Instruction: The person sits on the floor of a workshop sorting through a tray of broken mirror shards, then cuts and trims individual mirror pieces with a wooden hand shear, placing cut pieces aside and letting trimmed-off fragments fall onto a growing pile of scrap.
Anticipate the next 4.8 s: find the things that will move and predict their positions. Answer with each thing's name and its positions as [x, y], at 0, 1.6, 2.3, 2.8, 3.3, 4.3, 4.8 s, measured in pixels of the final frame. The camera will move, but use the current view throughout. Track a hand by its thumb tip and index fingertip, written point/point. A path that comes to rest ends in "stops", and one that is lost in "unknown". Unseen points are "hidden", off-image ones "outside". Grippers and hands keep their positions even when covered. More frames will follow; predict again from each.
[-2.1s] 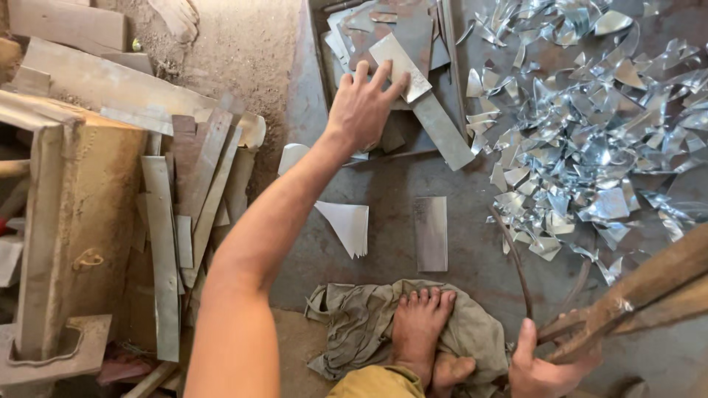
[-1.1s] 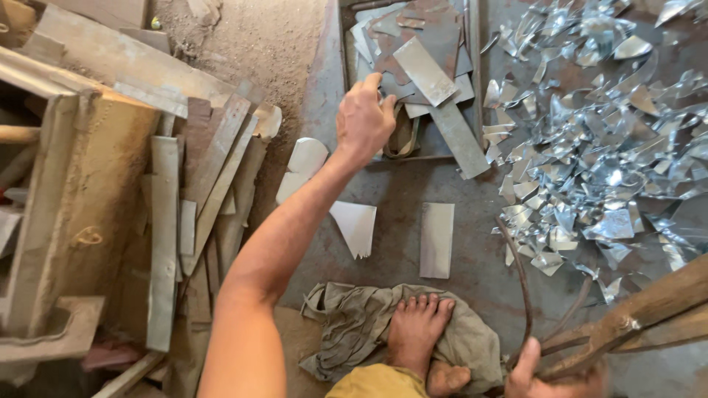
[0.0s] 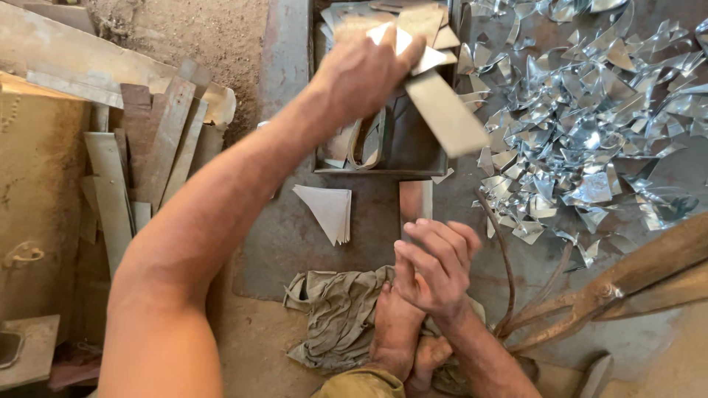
shallow rectangular metal tray: [385, 84] [385, 84] [385, 84] [385, 84] [385, 84] [372, 210] [365, 200]
stack of rusty metal sheets and templates: [400, 35] [385, 61] [416, 97] [466, 161] [391, 88] [386, 200] [394, 206]
short shiny rectangular plate: [407, 46] hidden [398, 4] [398, 4] [398, 4] hidden hidden
long grey metal strip: [436, 99] [315, 296] stops
right hand: [401, 236]/[403, 234] [392, 85]/[399, 66] [414, 127]/[447, 109] [467, 183]/[498, 165] [435, 142]/[458, 113] [370, 298]/[380, 278] [411, 241]/[430, 208]

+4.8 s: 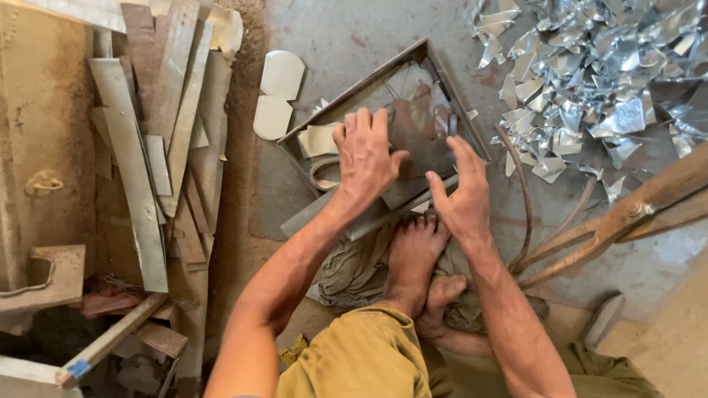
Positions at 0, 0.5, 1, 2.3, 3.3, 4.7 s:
stack of rusty metal sheets and templates: [415, 138] [442, 194] [436, 201] [440, 213] [429, 196] [436, 205]
long grey metal strip: [319, 210] [319, 210] [393, 163] [341, 247] stops
left hand: [405, 160]/[385, 113] [418, 233]/[419, 201] [396, 173]/[384, 123] [390, 158]/[377, 109] [406, 183]/[408, 159] [395, 195]/[395, 168]
right hand: [431, 175]/[452, 139] [440, 197]/[482, 150] [444, 196]/[475, 173] [448, 201]/[461, 184] [441, 186]/[463, 140] [446, 212]/[452, 198]

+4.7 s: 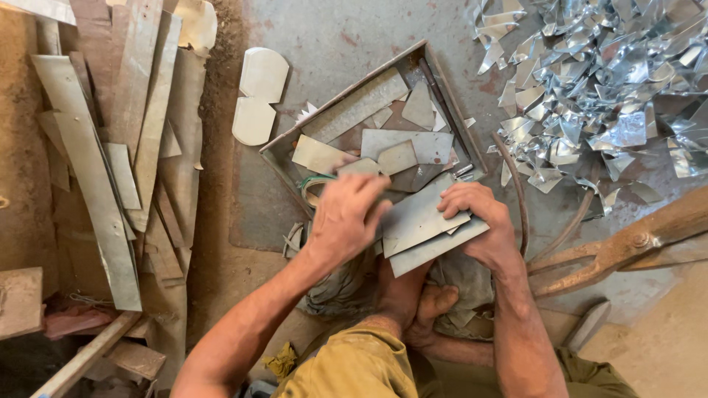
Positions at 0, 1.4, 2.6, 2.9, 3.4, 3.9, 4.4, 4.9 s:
small shiny speckled metal strip: [367, 141] [367, 141] [373, 137] [354, 99] [299, 14] outside stops
medium dull grey metal strip: hidden hidden hidden hidden [367, 142] [376, 135] [359, 119] [340, 111]
left hand: [389, 211]/[389, 183] [362, 179]/[367, 167] [349, 149]/[346, 133] [347, 123]/[332, 116] [289, 39]/[278, 34] [376, 142]/[360, 129] [375, 96]/[354, 93] [356, 75]/[345, 63]
right hand: [441, 229]/[449, 216] [442, 221]/[444, 199] stops

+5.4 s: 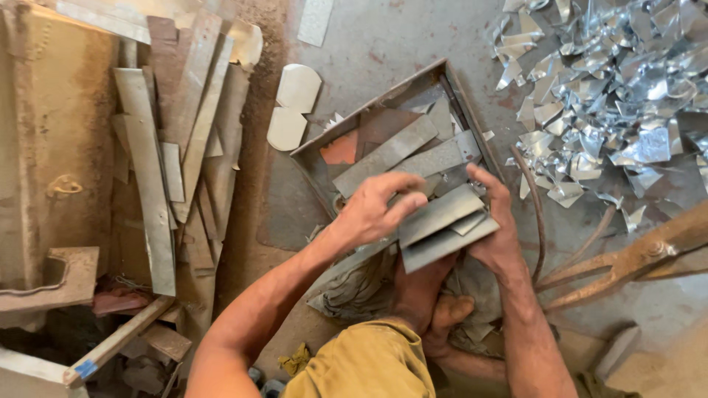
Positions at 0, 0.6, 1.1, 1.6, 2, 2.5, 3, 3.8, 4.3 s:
stack of rusty metal sheets and templates: [446, 227] [411, 183] [419, 153] [419, 149] [433, 158] [466, 218] stops
long grey metal strip: [354, 261] [355, 252] [264, 97] [288, 53] stops
left hand: [417, 196]/[415, 179] [355, 254]/[350, 225] [230, 114]/[228, 100] [400, 172]/[366, 116] [394, 159]/[375, 115] [400, 223]/[416, 216] [392, 200]/[389, 195] [419, 177]/[414, 136] [427, 219]/[432, 200]
right hand: [450, 222]/[474, 177] [456, 217]/[463, 170] [456, 216]/[462, 176] [456, 215]/[463, 171] [458, 216]/[475, 166] [457, 221]/[491, 171] [467, 218]/[484, 192] [467, 216]/[484, 193] [458, 218]/[502, 169]

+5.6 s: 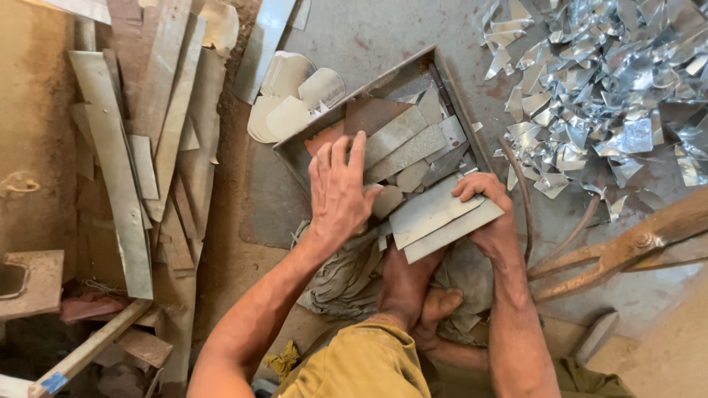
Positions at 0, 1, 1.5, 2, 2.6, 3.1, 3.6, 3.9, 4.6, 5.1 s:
small grey rounded rectangular plate: hidden hidden hidden hidden hidden [336, 203] [333, 159] [331, 129] [324, 41] [324, 41]
left hand: [382, 188]/[368, 147] [394, 181]/[389, 156] [401, 231]/[409, 207] [401, 248]/[409, 217] [359, 196]/[362, 181] [363, 220]/[359, 211] [331, 195]/[333, 186] [339, 192]/[331, 183] [358, 169]/[355, 150] [355, 193]/[360, 177]
right hand: [446, 216]/[461, 199] [443, 212]/[455, 178] [430, 213]/[481, 155] [446, 209]/[466, 182] stops

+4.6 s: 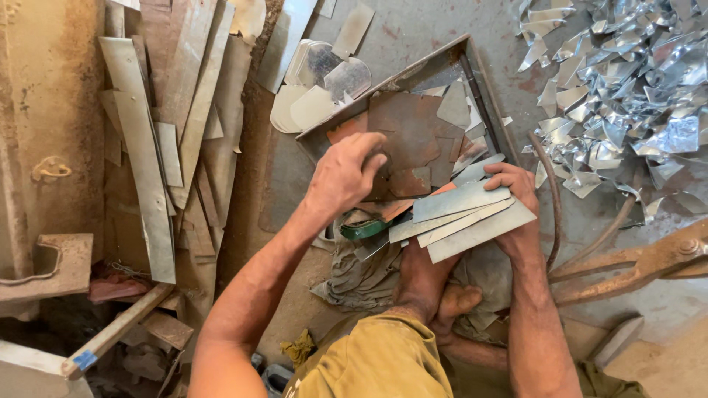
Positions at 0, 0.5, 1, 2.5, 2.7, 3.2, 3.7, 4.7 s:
shallow rectangular metal tray: [409, 138] [409, 138] [409, 138] outside outside stops
stack of rusty metal sheets and templates: [470, 216] [469, 215] [434, 161] hidden hidden hidden hidden hidden
small rusty metal template: [407, 182] [396, 185] [270, 151] [299, 202] [299, 202] [299, 202] [277, 219] [474, 153]
left hand: [382, 161]/[380, 142] [376, 186]/[383, 170] [270, 173]/[259, 168] outside outside [247, 102]/[254, 102] [309, 190]/[286, 184] [468, 164]/[449, 132]
right hand: [472, 200]/[489, 184] [473, 201]/[490, 182] [451, 186]/[496, 169] [464, 239]/[459, 222] [477, 256]/[472, 241] [489, 271]/[487, 260] [492, 275]/[493, 266] [506, 294]/[506, 283]

